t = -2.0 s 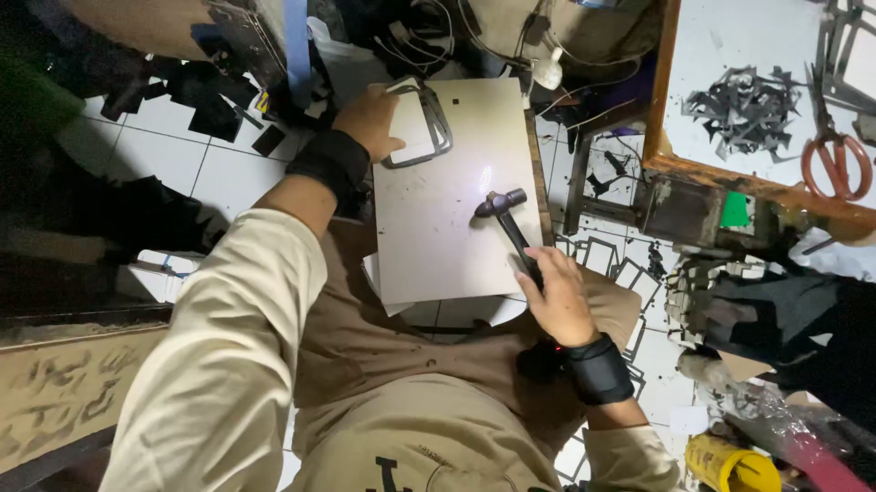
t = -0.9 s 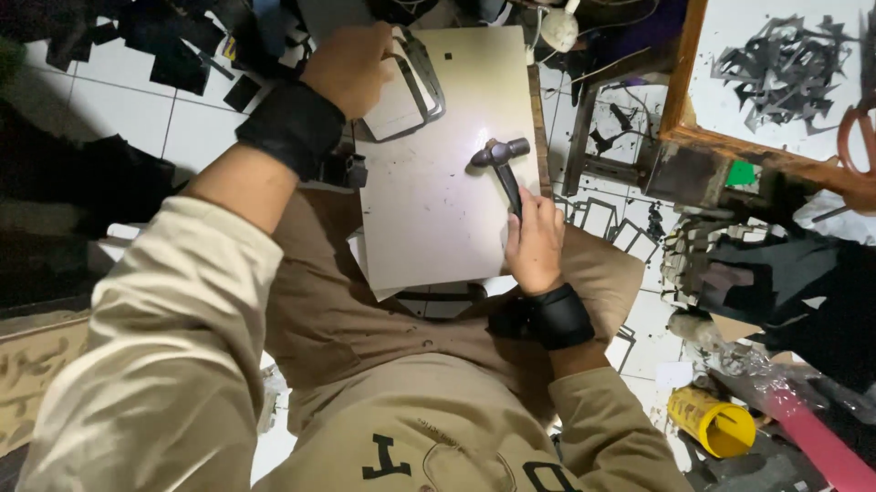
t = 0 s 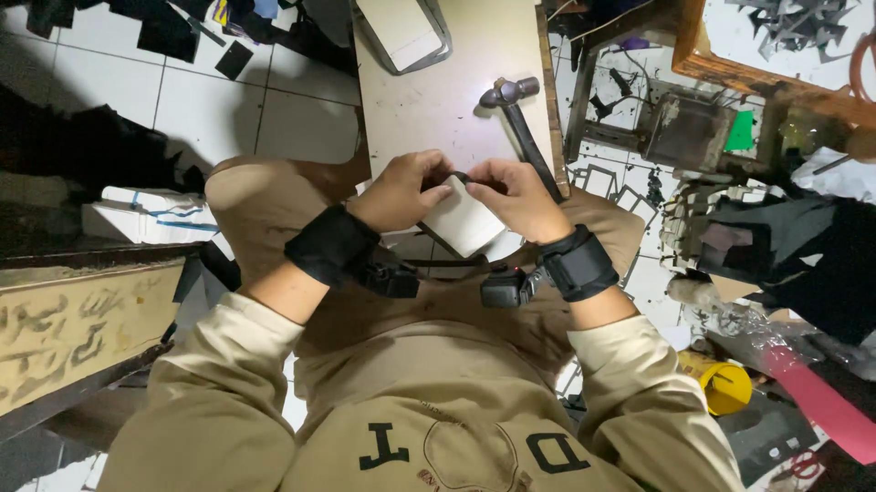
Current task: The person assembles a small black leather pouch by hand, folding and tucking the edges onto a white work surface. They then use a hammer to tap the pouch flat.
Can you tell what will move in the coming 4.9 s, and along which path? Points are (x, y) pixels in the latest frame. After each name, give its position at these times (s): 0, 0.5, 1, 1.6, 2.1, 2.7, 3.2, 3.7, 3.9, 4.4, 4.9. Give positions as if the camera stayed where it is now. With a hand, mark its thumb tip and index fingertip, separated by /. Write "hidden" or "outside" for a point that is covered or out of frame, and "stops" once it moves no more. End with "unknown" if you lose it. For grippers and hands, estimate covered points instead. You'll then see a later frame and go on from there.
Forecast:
black leather pouch with white backing: (463, 216) (456, 209) (449, 204) (449, 200) (449, 198) (448, 195) (449, 196) (454, 200) (461, 181) (458, 196) (455, 209)
left hand: (451, 192)/(449, 179) (441, 184)/(436, 172) (438, 214)/(429, 187) (438, 213)/(430, 183) (440, 215)/(434, 165) (445, 215)/(440, 167) (439, 214)/(444, 173) (454, 174)/(460, 171) (442, 186)/(442, 175) (450, 198)/(445, 170) (459, 202)/(457, 169)
right hand: (470, 190)/(467, 185) (453, 181)/(451, 178) (448, 169)/(444, 163) (457, 174)/(444, 163) (464, 190)/(447, 170) (479, 202)/(461, 179) (486, 208)/(469, 187) (478, 196)/(471, 175) (477, 195)/(481, 176) (465, 157)/(462, 151) (475, 183)/(463, 170)

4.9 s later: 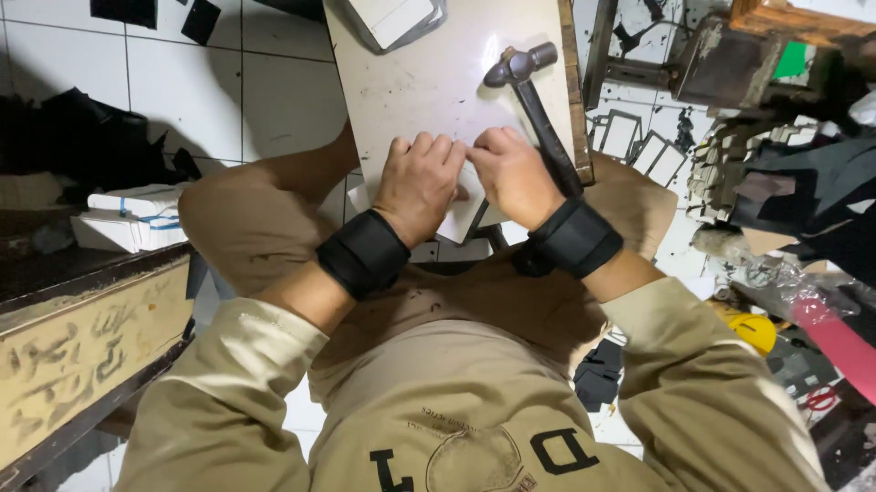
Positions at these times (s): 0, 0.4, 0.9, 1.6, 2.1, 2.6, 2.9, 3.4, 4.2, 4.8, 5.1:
black leather pouch with white backing: (461, 198) (465, 188) (463, 184) (461, 198) (470, 179) (466, 183) (466, 180) (464, 176) (464, 174) (471, 171) (474, 171)
left hand: (466, 190)/(461, 152) (463, 199)/(463, 148) (457, 183)/(470, 149) (449, 176)/(443, 161) (456, 181)/(449, 158) (457, 175)/(450, 151) (456, 186)/(449, 147) (457, 182)/(453, 159) (460, 193)/(468, 157) (457, 190)/(465, 136) (457, 185)/(471, 153)
right hand: (483, 166)/(468, 152) (492, 171)/(474, 153) (500, 176)/(483, 156) (482, 171)/(482, 167) (460, 139)/(459, 132) (480, 163)/(466, 152) (486, 162)/(470, 151) (484, 169)/(468, 156) (499, 183)/(481, 170) (494, 167)/(493, 145) (486, 157)/(490, 153)

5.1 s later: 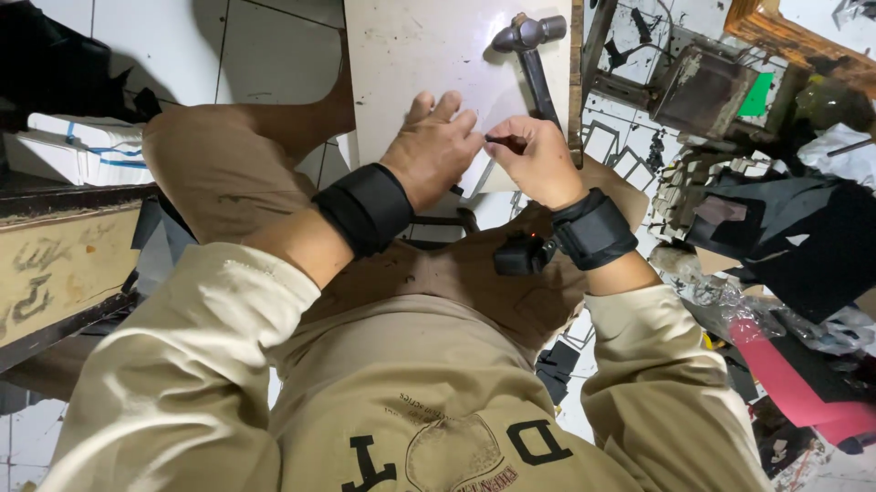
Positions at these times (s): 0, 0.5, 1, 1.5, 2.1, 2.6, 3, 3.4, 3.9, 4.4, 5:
black leather pouch with white backing: (472, 160) (473, 160) (451, 137) (443, 127) (512, 103) (524, 98) (470, 121) (458, 156) (464, 153) (468, 161) (464, 144)
left hand: (453, 172)/(472, 140) (462, 175)/(457, 158) (451, 175)/(466, 141) (458, 179)/(454, 169) (491, 74)/(485, 66) (485, 89)/(493, 50) (472, 167)/(491, 150) (457, 122)/(447, 111) (463, 172)/(452, 144) (457, 177)/(458, 134) (461, 170)/(453, 141)
right hand: (486, 147)/(489, 144) (497, 150)/(485, 140) (509, 149)/(492, 128) (515, 132)/(506, 106) (538, 109)/(546, 118) (554, 95)/(564, 111) (517, 101)/(509, 96) (482, 117)/(482, 115) (480, 121)/(480, 117) (496, 148)/(480, 128) (487, 152)/(481, 137)

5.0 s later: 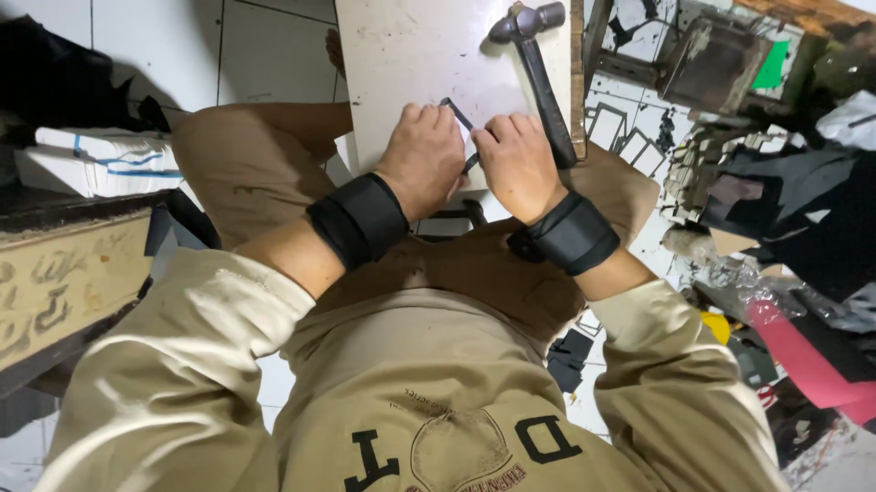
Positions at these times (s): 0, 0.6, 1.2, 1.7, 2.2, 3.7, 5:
black leather pouch with white backing: (457, 144) (408, 125) (408, 126) (413, 113) (413, 112) (415, 105) (432, 102)
left hand: (455, 169)/(446, 140) (433, 150)/(437, 113) (431, 149)/(438, 113) (439, 143)/(449, 139) (437, 143)/(454, 143) (440, 129)/(449, 114) (443, 151)/(452, 112)
right hand: (481, 150)/(474, 135) (466, 161)/(458, 151) (462, 157)/(464, 150) (463, 160)/(461, 150) (463, 150)/(459, 147) stops

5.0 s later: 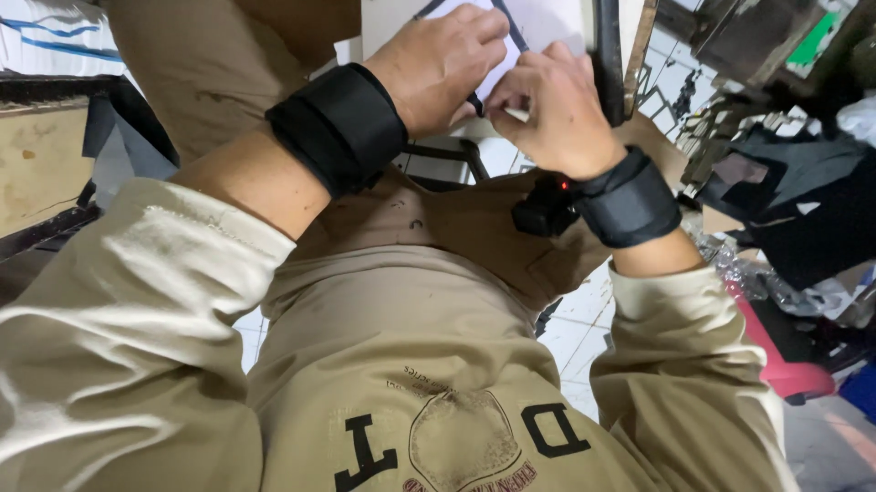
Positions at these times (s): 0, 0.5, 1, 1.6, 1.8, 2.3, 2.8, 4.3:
ball-peen hammer with black handle: (606, 41) (606, 41) (577, 90) (543, 148) (532, 142) (532, 143) (597, 32) (605, 26)
black leather pouch with white backing: (469, 46) (471, 44) (478, 41) (474, 45) (475, 50) (475, 53) (476, 49) (565, 93)
left hand: (471, 109)/(492, 64) (478, 113)/(487, 64) (476, 108)/(489, 60) (462, 77)/(468, 77) (457, 72)/(466, 78) (463, 76)/(469, 79) (456, 96)/(452, 86) (518, 80)/outside
right hand: (497, 117)/(497, 109) (496, 116)/(497, 113) (503, 89)/(543, 15) (537, 159)/(554, 147) (525, 156)/(549, 145) (523, 158)/(546, 143) (586, 66)/(611, 33) (593, 78)/(574, 94)

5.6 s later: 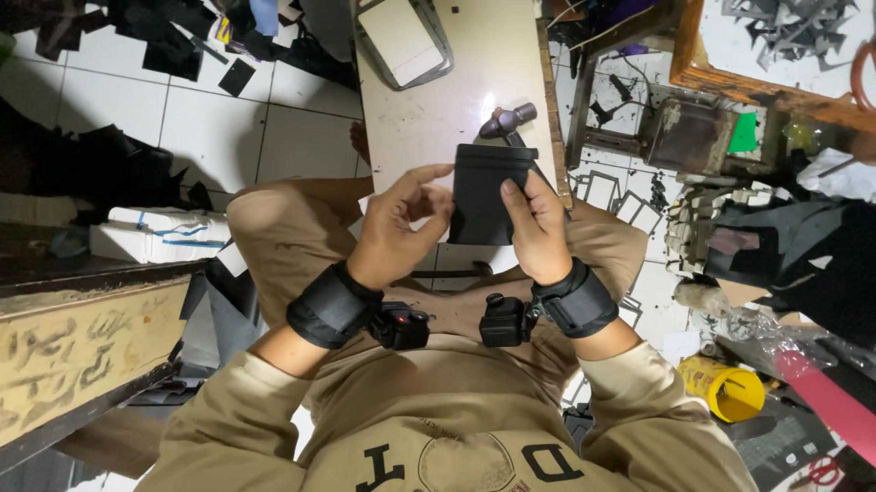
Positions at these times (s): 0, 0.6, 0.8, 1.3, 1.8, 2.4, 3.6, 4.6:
black leather pouch with white backing: (490, 194) (444, 177) (442, 182) (442, 180) (436, 174) (438, 170) (434, 170) (432, 175)
left hand: (450, 210)/(453, 167) (449, 217)/(455, 207) (437, 229)/(442, 215) (444, 226)/(440, 215) (444, 221)/(443, 218) (447, 221)/(442, 216) (442, 218)/(436, 208) (433, 221)/(423, 208)
right hand: (510, 184)/(493, 169) (473, 219)/(481, 182) (463, 239)/(463, 218) (460, 231)/(463, 228) (459, 229)/(457, 221) (461, 217)/(454, 213) (454, 215)/(453, 211) (447, 223)/(441, 221)

